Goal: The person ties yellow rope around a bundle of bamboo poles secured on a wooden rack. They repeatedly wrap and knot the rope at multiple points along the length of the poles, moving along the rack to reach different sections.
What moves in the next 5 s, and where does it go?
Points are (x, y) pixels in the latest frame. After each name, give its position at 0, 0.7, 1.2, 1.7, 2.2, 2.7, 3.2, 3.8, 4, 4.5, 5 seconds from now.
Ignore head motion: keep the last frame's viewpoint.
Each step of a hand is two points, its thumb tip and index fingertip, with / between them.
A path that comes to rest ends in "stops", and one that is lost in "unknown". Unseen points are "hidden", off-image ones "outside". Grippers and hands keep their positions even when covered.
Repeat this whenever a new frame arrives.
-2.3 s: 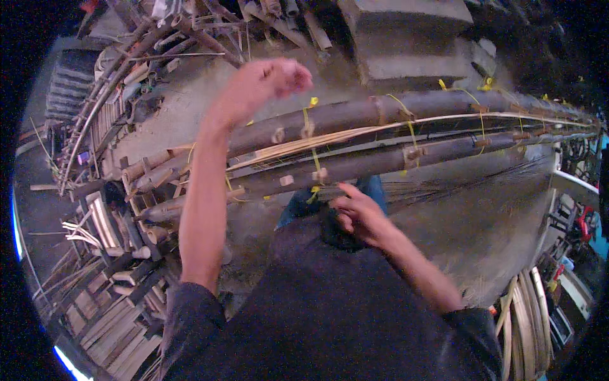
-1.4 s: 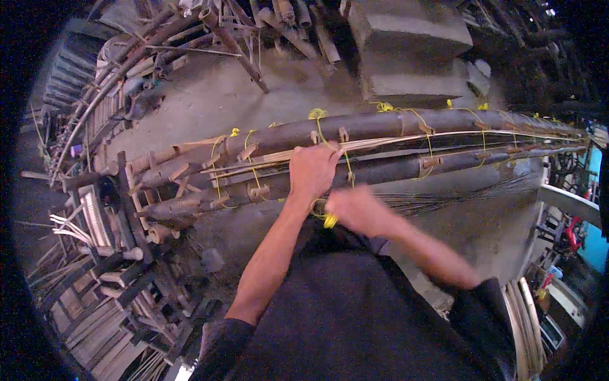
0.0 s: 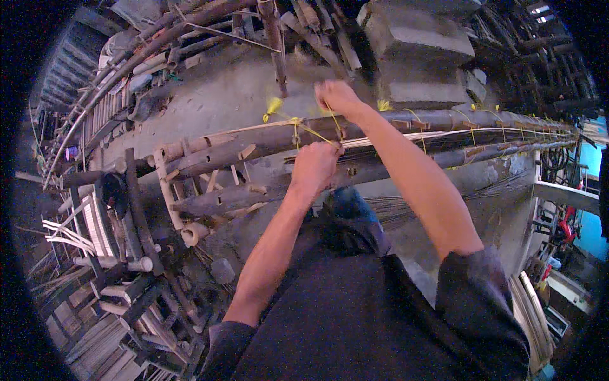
yellow rope 1: (297, 135) (297, 135) (289, 170) (301, 130) (289, 165) (287, 137) (279, 150) hidden hidden hidden hidden
yellow rope 2: (335, 131) (327, 150) (313, 206) (313, 206) (313, 206) (316, 104) (324, 147) (324, 147) (324, 147) (324, 147) hidden
left hand: (342, 153)/(337, 150) (342, 71)/(330, 81) (296, 170)/(289, 168) (301, 158)/(296, 159) (300, 93)/(295, 106) (260, 49)/(265, 50) (277, 94)/(277, 88) (219, 128)/(222, 121) (207, 125)/(212, 118) (418, 113)/(411, 111) (459, 165)/(463, 155)
right hand: (317, 85)/(316, 100) (320, 228)/(308, 213) (300, 192)/(308, 181) (286, 94)/(290, 96) (280, 225)/(281, 222) (306, 153)/(305, 152) (301, 158)/(299, 150) (281, 157)/(281, 153) (290, 163)/(295, 158) (428, 206)/(438, 194) (415, 209)/(412, 212)

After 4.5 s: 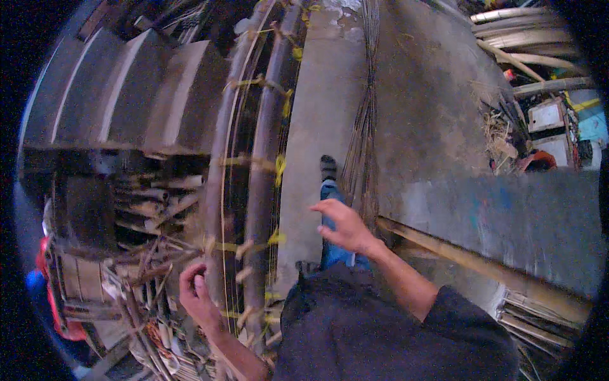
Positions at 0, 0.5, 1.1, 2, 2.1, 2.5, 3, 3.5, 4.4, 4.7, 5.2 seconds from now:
long thin bamboo strip: hidden (371, 132) (367, 113) (292, 34) (285, 35) (254, 33) (238, 27) outside (259, 0) (259, 0) outside
left hand: (198, 274)/(200, 267) (309, 124)/(300, 111) (302, 133)/(294, 127) (305, 189)/(303, 183) (296, 200)/(294, 192) (240, 274)/(237, 259) (194, 302)/(198, 294) (281, 30)/(283, 35) outside outside outside
right hand: (322, 227)/(314, 209) (367, 145)/(369, 149) (361, 157)/(360, 163) outside outside (261, 44)/(263, 38) (369, 187)/(371, 185) (356, 98)/(360, 101) (366, 17)/(366, 20) outside outside

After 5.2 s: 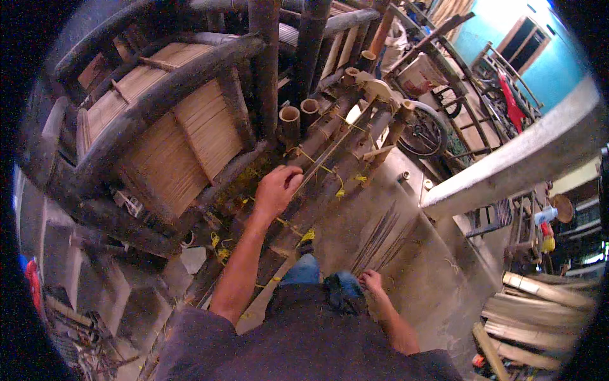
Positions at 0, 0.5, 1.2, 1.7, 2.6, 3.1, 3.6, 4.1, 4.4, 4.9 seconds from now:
long thin bamboo strip: (285, 195) (239, 223) (322, 131) (313, 156) (300, 173) (300, 184) (292, 187) (292, 187) (304, 181) (309, 174)
yellow rope 4: (319, 166) (319, 166) (319, 166) (319, 166) (322, 140) (327, 140) (337, 145) (338, 132) stops
yellow rope 5: hidden hidden hidden (361, 90) (361, 90) (361, 90) (361, 90) (364, 107) (347, 76) (373, 92)
left hand: (289, 187)/(288, 183) (355, 129)/(342, 115) (330, 137)/(329, 153) (326, 144)/(321, 153) (338, 139)/(333, 140) (333, 149)/(330, 150) (293, 112)/(299, 120) (322, 99)/(315, 105) (357, 114)/(353, 118) (359, 109)/(357, 114)
right hand: (361, 271)/(360, 270) (382, 79)/(368, 79) (384, 54)/(391, 70) (357, 94)/(354, 100) (305, 95)/(296, 95) (317, 118)/(320, 122) (364, 176)/(361, 175) (384, 141)/(380, 140) (360, 85)/(355, 85) (379, 131)/(369, 130)

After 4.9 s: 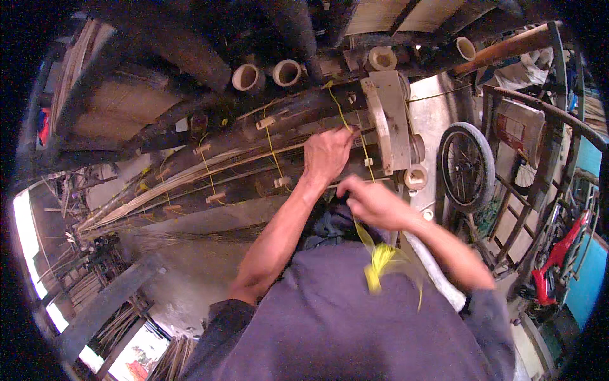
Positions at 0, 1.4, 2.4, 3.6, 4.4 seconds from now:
long thin bamboo strip: (224, 168) (178, 181) hidden hidden hidden
yellow rope 6: (208, 171) (222, 153) (201, 174) stops
yellow rope 7: (167, 193) (167, 193) (167, 193) (188, 186) (214, 171)
left hand: (356, 133)/(351, 135) (225, 169)/(224, 167) (152, 140)/(156, 135) (177, 124)/(183, 128) (154, 151)/(152, 150)
right hand: (345, 190)/(336, 175) (185, 109)/(191, 110) (202, 240)/(201, 231) (193, 233)/(190, 228) (176, 233)/(180, 234)

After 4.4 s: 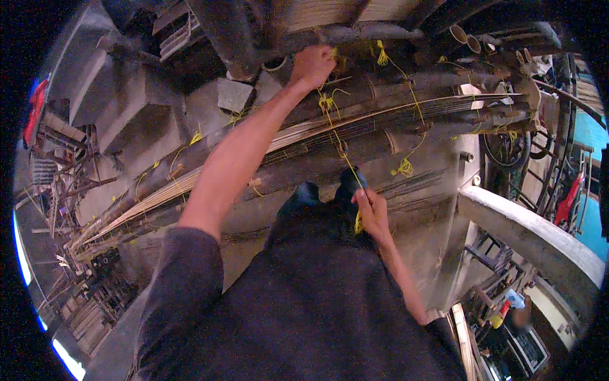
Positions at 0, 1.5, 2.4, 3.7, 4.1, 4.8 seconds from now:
yellow rope 8: (338, 138) (350, 129) (343, 115) (343, 115) (343, 115) hidden
yellow rope 9: hidden hidden (260, 144) hidden (222, 152) (222, 152)
yellow rope 10: hidden hidden (198, 177) (157, 177) (175, 183) (161, 182)
left hand: (348, 61)/(332, 62) (329, 59)/(328, 74) (262, 154)/(258, 156) (199, 177)/(200, 174) (196, 178)/(197, 176) (152, 111)/(160, 109)
right hand: (357, 190)/(352, 196) (337, 201)/(323, 190) (233, 94)/(244, 99) (133, 160)/(140, 149) (184, 202)/(180, 195) (185, 218)/(189, 206)

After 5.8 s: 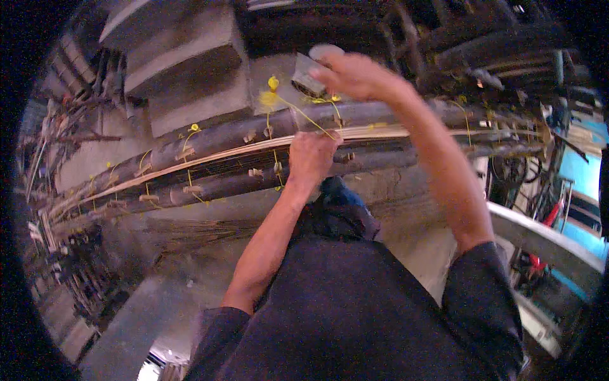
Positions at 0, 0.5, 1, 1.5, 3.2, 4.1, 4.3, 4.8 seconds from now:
yellow rope 11: (319, 126) (323, 158) (327, 149) (326, 157) (326, 157) (326, 157) (326, 157) hidden
yellow rope 12: (274, 152) (274, 152) (274, 152) (274, 152) (279, 176) (258, 171) (272, 165) hidden
yellow rope 13: (187, 171) (187, 171) (187, 171) (187, 171) (187, 171) (187, 171) (187, 171) (196, 191)
left hand: (339, 144)/(333, 141) (351, 122)/(342, 129) (314, 82)/(299, 69) (280, 94)/(275, 87) (272, 181)/(269, 171) (258, 105)/(259, 120) (267, 100)/(265, 114) (193, 192)/(193, 181)
right hand: (324, 93)/(325, 84) (305, 204)/(300, 196) (400, 149)/(395, 140) (408, 144)/(408, 141) (293, 196)/(292, 179) (256, 229)/(265, 228) (255, 229)/(253, 221) (176, 222)/(180, 218)

